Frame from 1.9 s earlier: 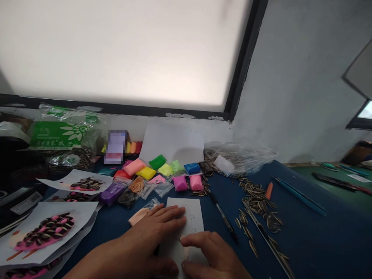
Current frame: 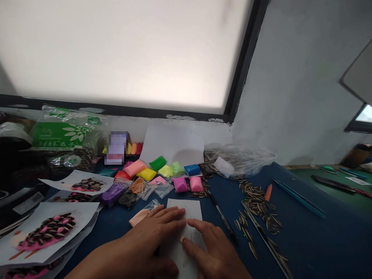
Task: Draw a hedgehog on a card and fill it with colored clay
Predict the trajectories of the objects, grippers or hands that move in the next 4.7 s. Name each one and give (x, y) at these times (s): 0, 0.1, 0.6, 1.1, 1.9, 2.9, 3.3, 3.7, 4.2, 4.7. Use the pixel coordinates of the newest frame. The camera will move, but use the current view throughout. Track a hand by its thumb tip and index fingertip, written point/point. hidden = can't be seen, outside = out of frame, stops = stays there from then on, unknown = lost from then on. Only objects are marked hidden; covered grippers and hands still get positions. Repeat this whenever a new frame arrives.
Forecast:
small piece of peach clay: (183, 242) (183, 241) (186, 244) (185, 250) (185, 250) (186, 245) (186, 244) (186, 251) (185, 243) (186, 246)
right hand: (193, 247)/(184, 240) (194, 248)/(184, 242) (185, 262)/(185, 260) (191, 256)/(182, 249) (187, 258)/(182, 248) (190, 256)/(179, 246) (186, 261)/(181, 256) (185, 257)/(177, 245) (191, 256)/(183, 252) (189, 253)/(180, 246)

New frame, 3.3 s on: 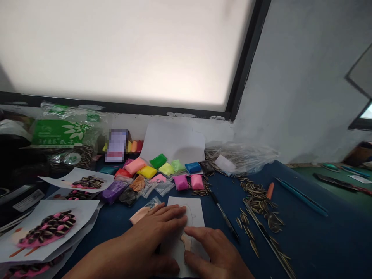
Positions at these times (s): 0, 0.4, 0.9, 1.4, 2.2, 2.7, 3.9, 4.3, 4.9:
small piece of peach clay: (187, 242) (187, 249) (186, 241) (187, 244) (187, 251) (187, 241) (187, 244) (187, 244) (187, 247)
right hand: (187, 259)/(182, 254) (186, 254)/(178, 243) (192, 254)/(184, 250) (190, 251)/(181, 244) (191, 256)/(182, 242) (194, 252)/(183, 251) (199, 242)/(188, 229) (199, 243)/(188, 233) (206, 254)/(191, 252)

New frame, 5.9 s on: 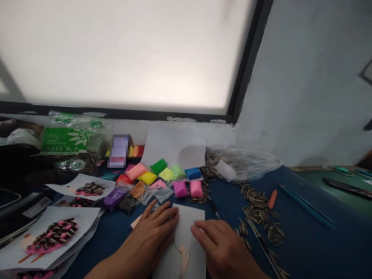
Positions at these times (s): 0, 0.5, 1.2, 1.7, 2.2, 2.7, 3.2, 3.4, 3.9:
white card with hedgehog outline: (184, 241) (182, 236) (182, 237) (178, 242) (171, 252) (170, 252) (171, 252) (176, 251) (175, 251)
small piece of peach clay: (184, 258) (185, 255) (185, 252) (160, 256) (163, 261) (163, 261) (164, 265) (169, 266) (169, 266)
left hand: (170, 232)/(183, 221) (166, 233)/(176, 209) (161, 225)/(172, 220) (160, 217)/(171, 219) (163, 226)/(170, 232) (161, 230)/(166, 230) (162, 229)/(166, 233) (166, 229)/(169, 234) (154, 265)/(179, 234)
right hand: (202, 243)/(189, 229) (188, 221)/(177, 205) (179, 210)/(174, 206) (192, 210)/(186, 210) (191, 240)/(181, 243) (183, 248)/(176, 254) (185, 245)/(175, 242) (186, 244)/(176, 245) (188, 252)/(175, 253)

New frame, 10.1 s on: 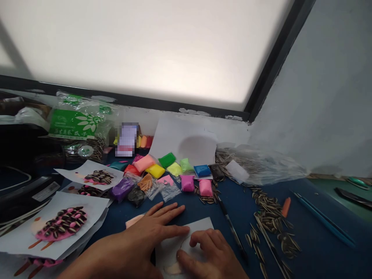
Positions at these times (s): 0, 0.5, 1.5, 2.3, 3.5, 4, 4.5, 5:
small piece of peach clay: (174, 267) (175, 267) (175, 267) (177, 263) (175, 266) (178, 262) (176, 267) (179, 260)
right hand: (186, 272)/(180, 255) (190, 267)/(184, 259) (183, 276)/(181, 255) (181, 271)/(184, 264) outside/(181, 263) (176, 265)/(176, 266) (168, 264)/(177, 266) (174, 265)/(178, 258)

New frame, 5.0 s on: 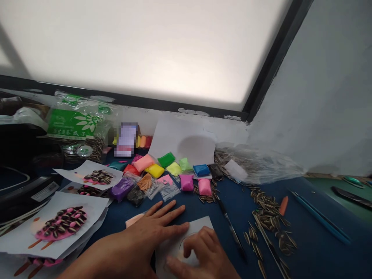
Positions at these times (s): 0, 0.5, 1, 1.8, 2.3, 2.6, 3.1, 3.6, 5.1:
small piece of peach clay: (178, 258) (177, 262) (177, 261) (177, 262) (178, 261) (176, 265) (175, 265) (177, 264) (177, 262)
right hand: (174, 263)/(178, 256) (176, 274)/(183, 269) (173, 272)/(176, 265) (182, 274)/(181, 271) (176, 267)/(170, 268) (168, 260)/(178, 269) (165, 262)/(177, 272) (165, 259)/(176, 264) (181, 268)/(182, 267)

